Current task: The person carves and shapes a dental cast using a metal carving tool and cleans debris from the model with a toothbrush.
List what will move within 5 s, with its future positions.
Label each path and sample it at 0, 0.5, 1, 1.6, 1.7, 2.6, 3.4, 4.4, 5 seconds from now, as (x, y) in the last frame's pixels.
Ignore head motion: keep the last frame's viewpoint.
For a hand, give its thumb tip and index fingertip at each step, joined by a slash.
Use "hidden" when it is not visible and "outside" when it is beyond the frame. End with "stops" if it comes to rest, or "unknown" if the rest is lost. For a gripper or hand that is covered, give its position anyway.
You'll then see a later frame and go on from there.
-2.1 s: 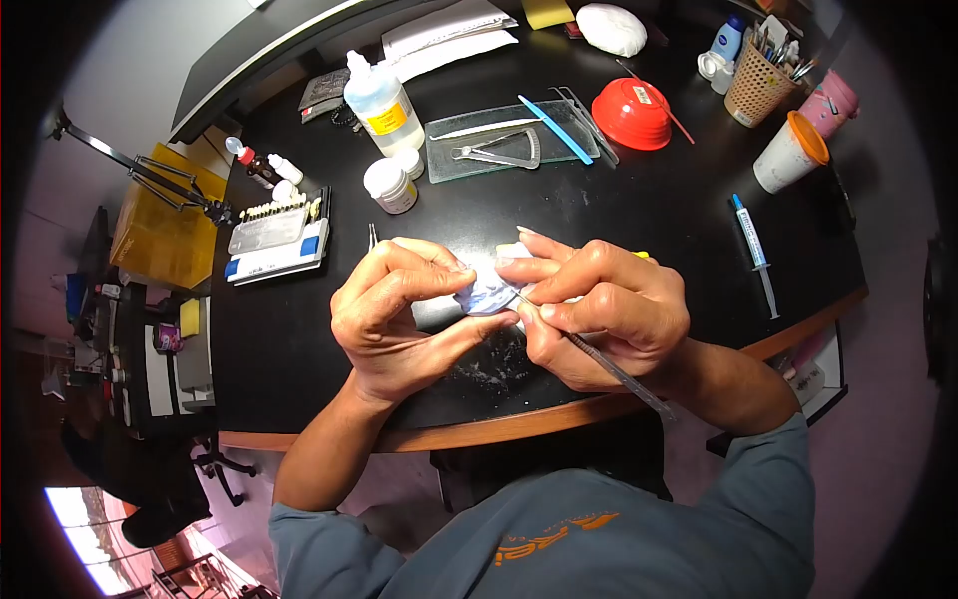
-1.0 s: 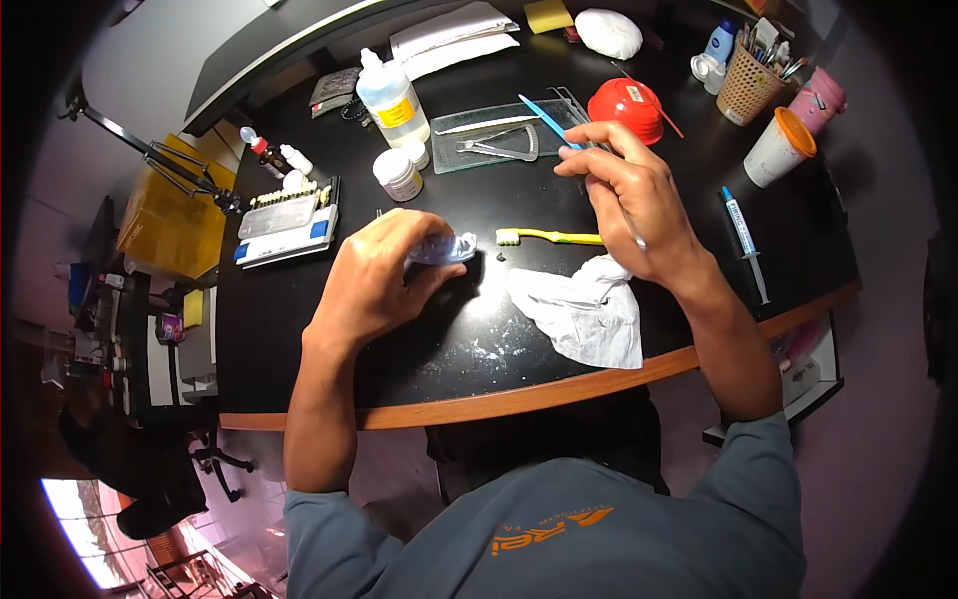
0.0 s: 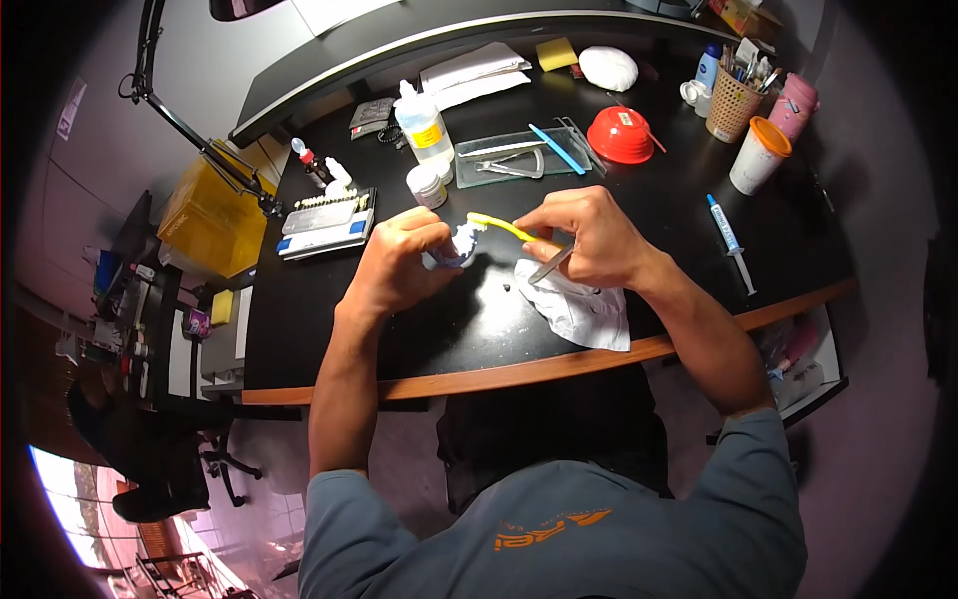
pale blue dental cast: (454, 249) (453, 249) (452, 236) (459, 231) (456, 230) (474, 257) (482, 265) (449, 221) (449, 221)
metal carving tool: (557, 261) (547, 281) (550, 282) (550, 293) (556, 276) (567, 259) (568, 243) (572, 248) (575, 289)
yellow toothbrush: (519, 232) (512, 247) (513, 243) (509, 250) (514, 237) (528, 241) (543, 222) (571, 224) (570, 222)
left hand: (452, 267)/(443, 256) (470, 263)/(444, 245) (468, 259)/(427, 240) (470, 260)/(426, 239) (468, 259)/(426, 236) (474, 284)/(459, 249) (473, 293)/(464, 251) (465, 240)/(436, 223) (462, 243)/(429, 223)
right hand: (530, 249)/(526, 233) (528, 263)/(522, 255) (531, 259)/(524, 249) (525, 267)/(520, 258) (533, 250)/(533, 246) (551, 251)/(548, 240) (558, 235)/(556, 224) (587, 232)/(577, 219) (566, 302)/(557, 274)

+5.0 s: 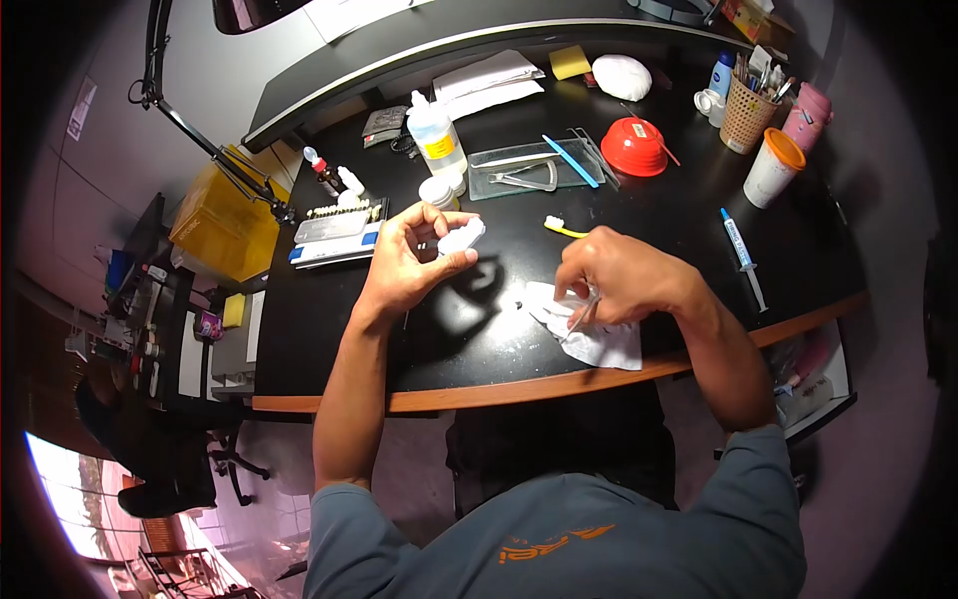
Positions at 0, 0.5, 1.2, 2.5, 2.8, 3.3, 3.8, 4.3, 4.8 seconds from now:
pale blue dental cast: (461, 237) (454, 240) (443, 241) (461, 262) (470, 274) (475, 281) stops
metal carving tool: (587, 305) (603, 222) (531, 251) (522, 278) (529, 291) (531, 296) stops
left hand: (473, 259)/(441, 238) (471, 263)/(465, 213) (461, 251)/(452, 209) (475, 272)/(474, 231) (485, 285)/(481, 248) (488, 290)/(484, 252) stops
right hand: (577, 319)/(569, 290) (545, 211)/(559, 225) (520, 238)/(515, 250) (494, 303)/(490, 270) (496, 299)/(492, 278) (502, 299)/(497, 283) (509, 305)/(496, 289) stops

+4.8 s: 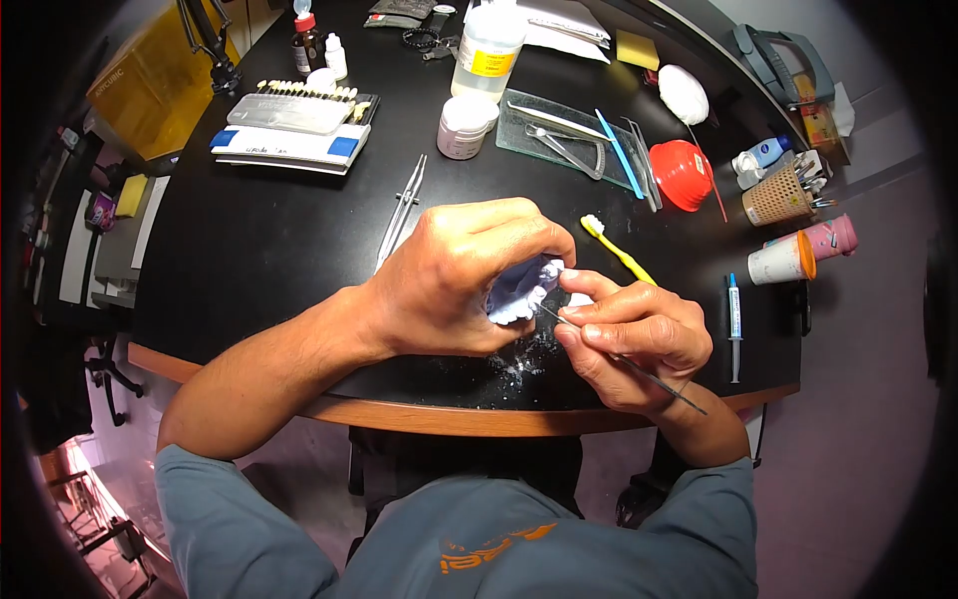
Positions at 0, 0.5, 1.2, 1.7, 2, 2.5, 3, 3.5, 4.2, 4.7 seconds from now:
metal carving tool: (618, 358) (623, 353) (643, 354) (630, 366) (630, 364) (626, 358) (626, 362) (618, 386) (636, 385) (631, 383)
left hand: (526, 300)/(557, 261) (538, 299)/(563, 258) (542, 319)/(568, 264) (530, 316)/(569, 269) (530, 314)/(569, 270) (524, 313)/(565, 270) (531, 319)/(561, 272) (536, 331)/(567, 281) (555, 345)/(574, 282) (552, 342)/(572, 284)
right hand: (560, 334)/(580, 333) (564, 326)/(583, 328) (575, 329)/(609, 324) (568, 343)/(591, 340) (566, 341)/(587, 337) (563, 336)/(589, 338) (564, 333)/(589, 340) (569, 357)/(582, 347) (573, 344)/(603, 344) (573, 340)/(596, 349)

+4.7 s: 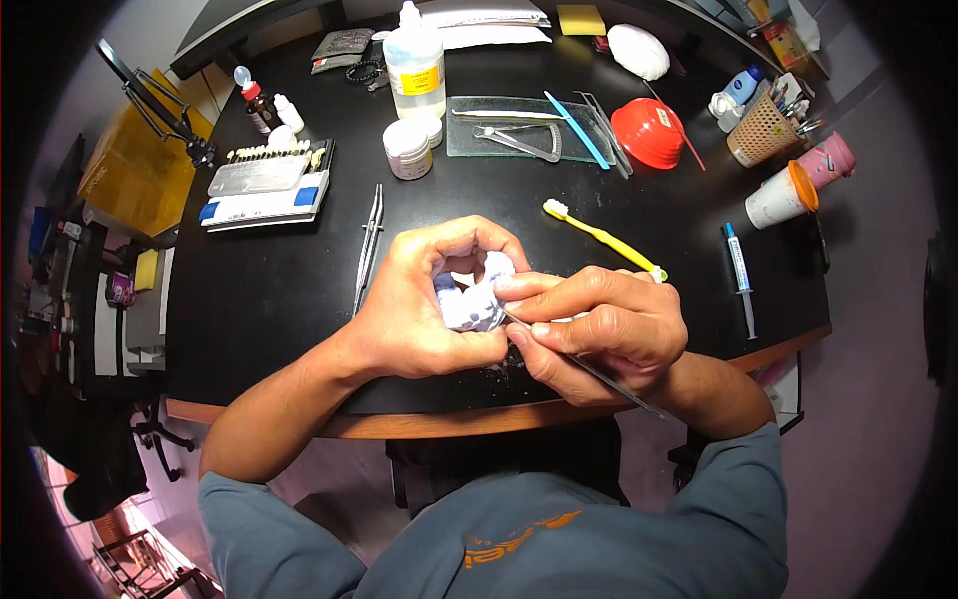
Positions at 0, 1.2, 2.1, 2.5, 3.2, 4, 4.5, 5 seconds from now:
metal carving tool: (587, 365) (576, 328) (583, 323) (580, 327) (579, 336) (574, 344) (576, 349) (568, 357)
left hand: (505, 336)/(516, 276) (475, 313)/(505, 256) (477, 307)/(493, 244) (486, 303)/(481, 248) (489, 303)/(480, 253) (475, 306)/(482, 253) (479, 316)/(479, 260) (481, 309)/(481, 252)
right hand: (521, 331)/(538, 337) (516, 318)/(533, 316) (528, 319)/(536, 311) (524, 319)/(535, 316) (521, 326)/(528, 326) stops

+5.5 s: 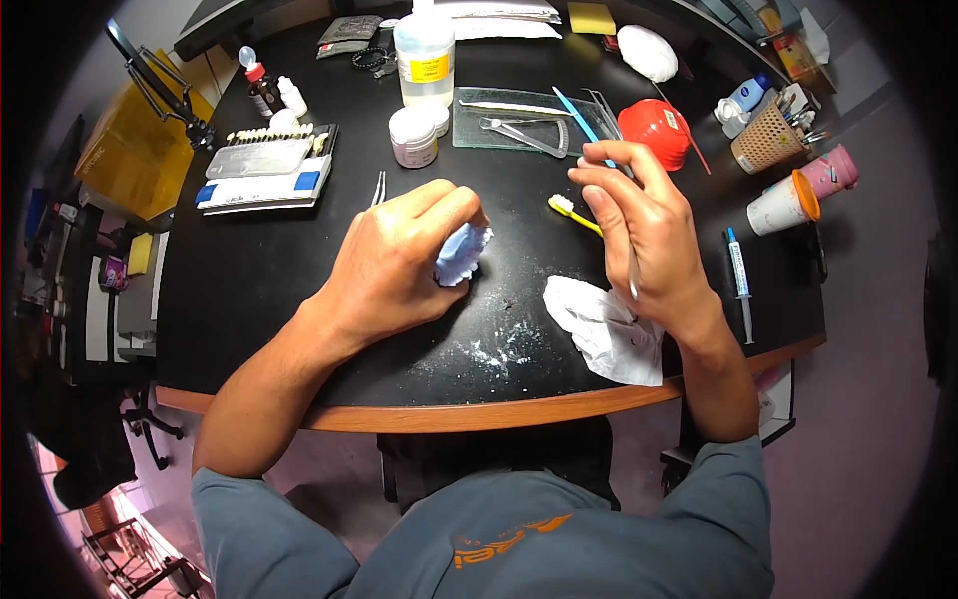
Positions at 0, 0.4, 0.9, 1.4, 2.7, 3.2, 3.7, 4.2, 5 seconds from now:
pale blue dental cast: (461, 255) (451, 242) (469, 260) (469, 259) (448, 224) (447, 228) (456, 239) (477, 272) (482, 297)
metal carving tool: (629, 240) (599, 223) (575, 288) (571, 272) (565, 250) (545, 316) (547, 313) (570, 334) (571, 339)
yellow toothbrush: (594, 228) (591, 227) (531, 276) (534, 273) (579, 251) (533, 245) stops
tiny dark dental crown: (509, 305) (509, 305) (509, 305) (509, 305) (509, 305) (509, 305) (509, 285) (512, 290) (502, 303)
left hand: (458, 267)/(471, 226) (451, 256)/(464, 211) (469, 275)/(482, 230) (475, 275)/(483, 226) (485, 271)/(476, 191) (447, 247)/(460, 195) (468, 257)/(473, 200) (485, 294)/(493, 240) (486, 323)/(510, 253)
right hand: (590, 188)/(577, 178) (594, 225)/(593, 222) (555, 279)/(540, 269) (564, 266)/(542, 263) (586, 251)/(580, 242) (549, 310)/(535, 299) (534, 296)/(525, 283) (526, 297)/(525, 285) (524, 316)/(513, 303)

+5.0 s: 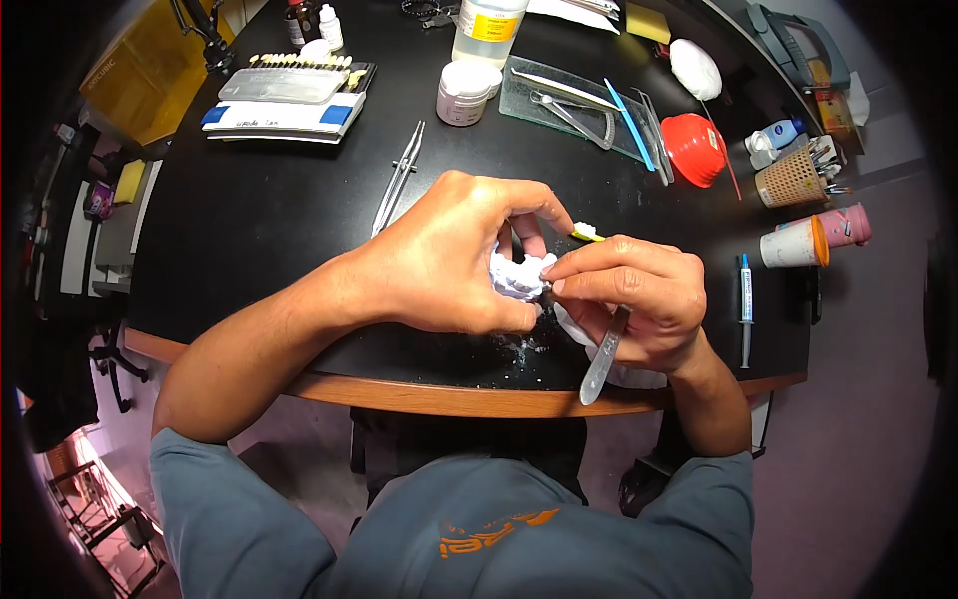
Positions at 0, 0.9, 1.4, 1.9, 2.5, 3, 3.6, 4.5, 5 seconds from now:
pale blue dental cast: (521, 276) (515, 275) (521, 276) (521, 274) (531, 272) (529, 272) (532, 268) (502, 214) (506, 190)
metal carving tool: (612, 337) (626, 309) (633, 318) (620, 334) (616, 342) (611, 341) (625, 338) (598, 315) (601, 305)
tiny dark dental crown: (546, 286) (550, 285) (555, 286) (549, 292) (549, 292) (550, 289) (561, 284) (563, 265) (563, 257)
left hand: (521, 304)/(557, 235) (532, 320)/(569, 230) (538, 320)/(592, 206) (528, 302)/(598, 203) (527, 294)/(615, 205) (523, 296)/(606, 191) (529, 295)/(611, 194) (528, 237)/(537, 172) (542, 237)/(542, 161)
right hand: (564, 304)/(561, 288) (559, 299)/(559, 275) (564, 305)/(567, 281) (562, 306)/(561, 287) (568, 307)/(570, 289) (569, 307)/(561, 281) (579, 298)/(578, 278) (604, 299)/(602, 288) (595, 288)/(586, 262)

